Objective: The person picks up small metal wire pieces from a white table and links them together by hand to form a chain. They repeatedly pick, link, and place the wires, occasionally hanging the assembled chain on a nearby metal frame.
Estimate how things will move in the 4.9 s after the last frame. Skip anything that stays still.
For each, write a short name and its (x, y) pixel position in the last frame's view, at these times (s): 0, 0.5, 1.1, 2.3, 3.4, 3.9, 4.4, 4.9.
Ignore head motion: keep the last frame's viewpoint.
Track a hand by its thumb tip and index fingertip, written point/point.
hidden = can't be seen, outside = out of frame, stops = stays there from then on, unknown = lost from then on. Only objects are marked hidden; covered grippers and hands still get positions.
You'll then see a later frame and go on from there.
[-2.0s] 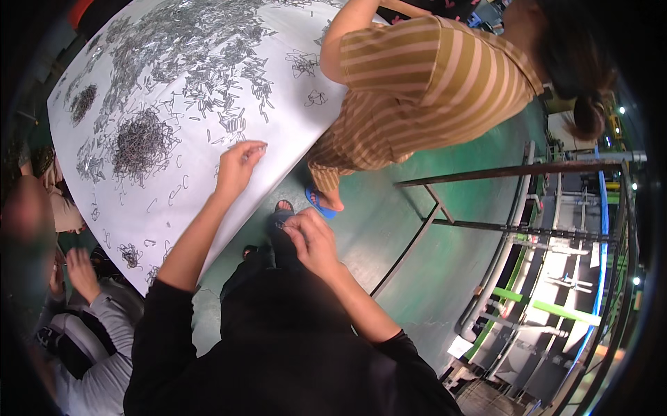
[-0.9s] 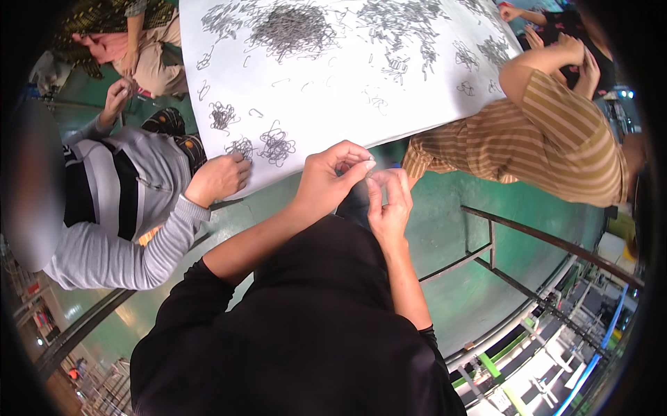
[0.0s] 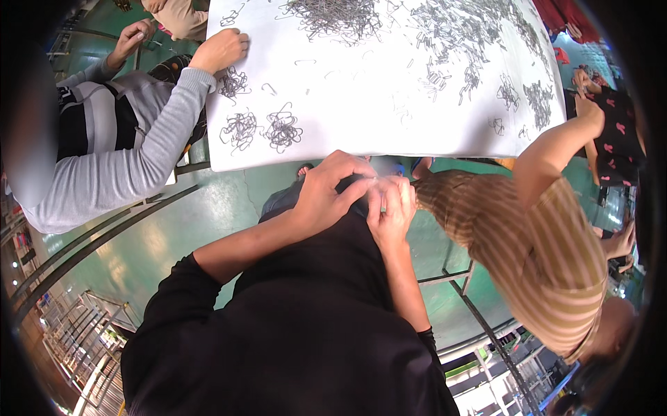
metal wire chain: (376, 181) (354, 185) (350, 174) (357, 188) (423, 195) (405, 193) (387, 184) (373, 189)
bent wire hook: (320, 70) (320, 70) (320, 70) (344, 103) hidden hidden hidden hidden
small flat metal link: hidden hidden hidden hidden (399, 102) (402, 117) (395, 177) hidden
left hand: (368, 179)/(369, 173) (349, 190)/(346, 180) (348, 178)/(344, 168) (353, 190)/(354, 183) (394, 106)/(398, 100) (402, 118)/(400, 115) (386, 182)/(389, 176) (364, 191)/(369, 184)
right hand: (373, 184)/(377, 180) (345, 94)/(341, 80) (359, 83)/(356, 66) (356, 109)/(358, 106) (428, 198)/(436, 199) (407, 194)/(413, 193) (380, 187)/(386, 186) (366, 66)/(367, 59)

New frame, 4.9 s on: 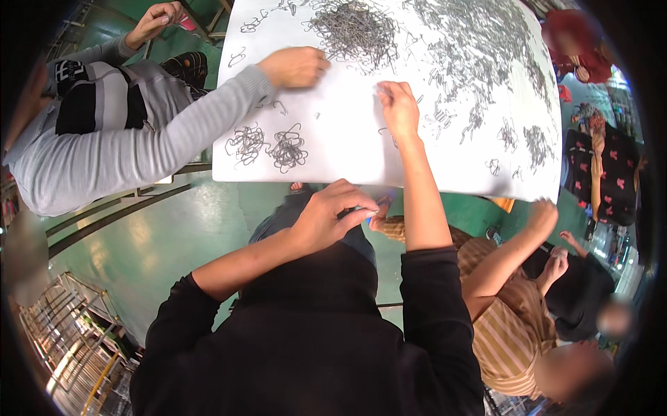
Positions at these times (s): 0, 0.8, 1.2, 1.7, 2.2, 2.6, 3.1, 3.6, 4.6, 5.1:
metal wire chain: (375, 213) (368, 210) (357, 218) (351, 223) (345, 225) (354, 220) (398, 218) (435, 213) (443, 220) (406, 217)
bent wire hook: hidden hidden hidden hidden hidden (344, 103) (411, 222) (449, 218) hidden hidden
small flat metal link: hidden hidden hidden hidden hidden hidden hidden hidden (430, 133) (421, 166)
left hand: (366, 214)/(372, 208) (359, 216)/(362, 208) (349, 223)/(352, 216) (345, 228)/(346, 221) (339, 231)/(340, 224) (349, 223)/(350, 217) (391, 217)/(401, 212) (429, 212)/(439, 208) (425, 139)/(429, 132) (414, 171)/(416, 165)
right hand: (380, 93)/(381, 87) (354, 93)/(358, 91) (366, 95)/(373, 95) (374, 93)/(380, 93) (294, 102)/(294, 101) (343, 104)/(345, 108) (415, 218)/(414, 216) (443, 219)/(446, 220) (447, 228)/(453, 230) (408, 221)/(414, 221)

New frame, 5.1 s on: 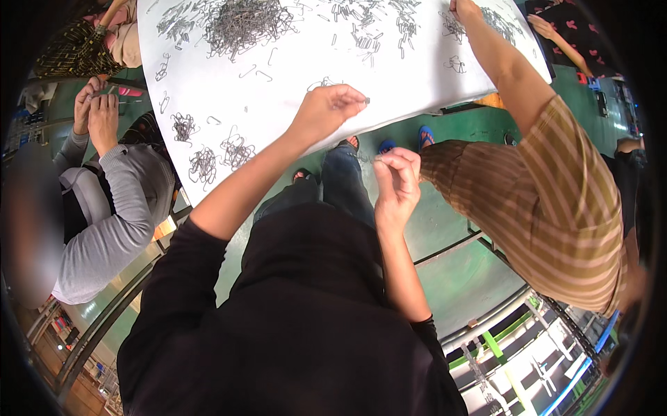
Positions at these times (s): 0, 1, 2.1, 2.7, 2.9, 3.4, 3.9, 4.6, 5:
metal wire chain: (367, 159) (321, 164) (361, 152) (374, 141) (363, 148) (336, 157) (318, 161) (317, 166) (324, 165)
bent wire hook: hidden (270, 76) (373, 143) hidden hidden hidden hidden hidden hidden
small flat metal link: hidden hidden hidden (341, 54) (343, 58) (339, 138) hidden hidden hidden
bent wire hook: hidden hidden (272, 57) (272, 57) (272, 57) (272, 57) (279, 62) (289, 69) (318, 97)
left hand: (361, 109)/(363, 102) (317, 171)/(316, 161) (350, 156)/(351, 148) (338, 56)/(339, 49) (340, 68)/(342, 61) (333, 145)/(335, 143) (313, 168)/(314, 160) (313, 173)/(312, 164) (318, 172)/(318, 165)
right hand: (372, 163)/(378, 160) (275, 71)/(275, 70) (366, 147)/(372, 146) (374, 153)/(382, 150) (365, 155)/(371, 154) (336, 160)/(343, 159) (302, 94)/(302, 91) (303, 63)/(301, 59) (327, 105)/(327, 101)

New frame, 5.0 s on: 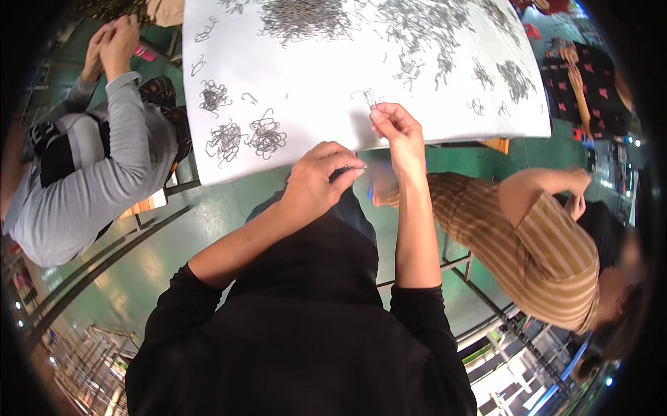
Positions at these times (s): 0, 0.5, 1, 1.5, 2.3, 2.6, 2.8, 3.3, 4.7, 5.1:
metal wire chain: (364, 167) (389, 165) (406, 153) (407, 169) (401, 184) (387, 191) (383, 196) (384, 186) (377, 186) (398, 184)
bent wire hook: (370, 104) (399, 160) hidden hidden hidden hidden hidden hidden hidden hidden
small flat metal link: hidden hidden hidden (406, 91) (406, 181) hidden hidden hidden hidden hidden
small bunch of wire hooks: hidden hidden hidden hidden hidden hidden (353, 23) (334, 56) (324, 81) (324, 81)
left hand: (357, 173)/(358, 166) (379, 164)/(382, 159) (394, 121)/(401, 114) (402, 98)/(408, 93) (393, 184)/(399, 178) (379, 197)/(380, 188) (376, 201)/(383, 192) (377, 194)/(382, 182) (369, 188)/(372, 181) (386, 186)/(394, 179)
right hand: (373, 114)/(372, 111) (394, 165)/(399, 161) (415, 169)/(422, 164) (408, 176)/(415, 172) (391, 188)/(397, 180) (392, 93)/(388, 85) (363, 25)/(361, 12) (343, 64)/(340, 54) (395, 189)/(396, 185) (407, 186)/(409, 186)

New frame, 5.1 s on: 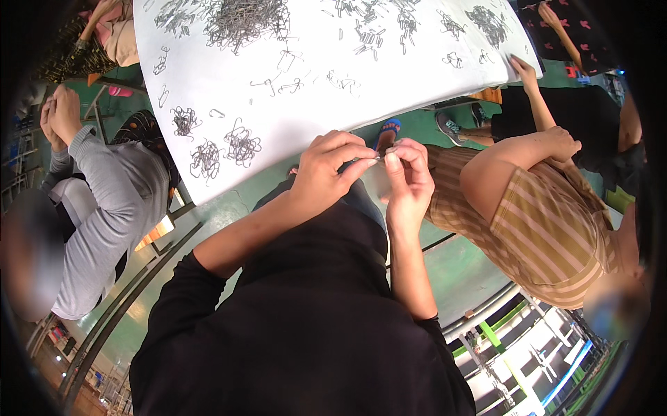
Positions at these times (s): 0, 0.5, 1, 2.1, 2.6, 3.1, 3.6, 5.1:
metal wire chain: (376, 157) (385, 145) (370, 146) (351, 148) (350, 151) (369, 150) (383, 144) (342, 155)
small flat metal link: hidden (337, 34) (366, 95) hidden hidden hidden hidden hidden
bent wire hook: hidden hidden hidden (288, 61) (335, 82) (378, 144) hidden hidden
left hand: (365, 162)/(371, 153) (337, 37)/(331, 34) (362, 102)/(360, 100) (345, 156)/(347, 145) (343, 156)/(346, 149) (361, 154)/(368, 142) (354, 56)/(351, 52) (333, 158)/(337, 151)
right hand: (386, 156)/(389, 156) (391, 157)/(397, 156) (377, 151)/(380, 149) (298, 63)/(296, 61) (340, 86)/(338, 86) (379, 146)/(381, 142) (390, 150)/(396, 148) (343, 99)/(347, 98)

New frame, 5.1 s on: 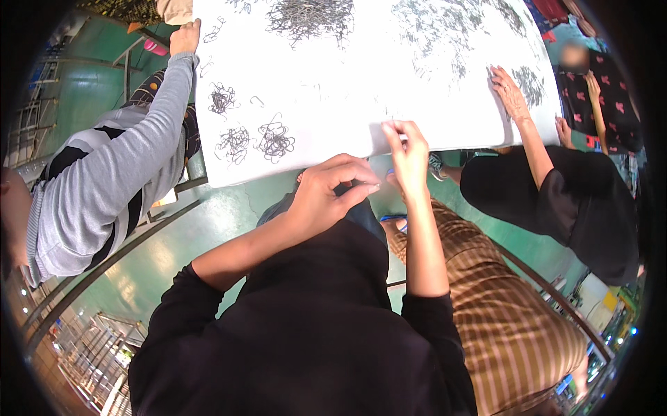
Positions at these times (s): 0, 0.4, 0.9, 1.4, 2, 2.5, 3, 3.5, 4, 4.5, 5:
metal wire chain: (377, 186) (378, 179) (387, 182) (414, 190) (423, 187) (407, 182) (398, 194) (371, 201) (375, 194) (396, 185) (429, 178)
bent wire hook: hidden (347, 67) (398, 123) (433, 183) hidden hidden hidden hidden hidden hidden hidden
small flat metal link: hidden hidden hidden hidden (401, 80) (418, 138) (403, 191) hidden hidden hidden hidden
bent wire hook: hidden hidden hidden hidden hidden hidden hidden (310, 84) (331, 64) (420, 183) hidden
left hand: (368, 187)/(373, 181) (369, 181)/(374, 174) (377, 186)/(383, 178) (406, 192)/(419, 183) (401, 81)/(403, 75) (411, 143)/(411, 141) (391, 193)/(399, 187) (363, 204)/(370, 197) (365, 200)/(373, 191) (390, 190)/(401, 180) (414, 148)/(422, 134)
right hand: (386, 128)/(388, 127) (353, 69)/(355, 69) (404, 130)/(404, 128) (425, 192)/(429, 190) (421, 193)/(430, 194) (406, 188)/(414, 188) (389, 197)/(394, 197) (323, 87)/(326, 85) (339, 66)/(336, 68) (421, 191)/(418, 185) (440, 191)/(445, 190)

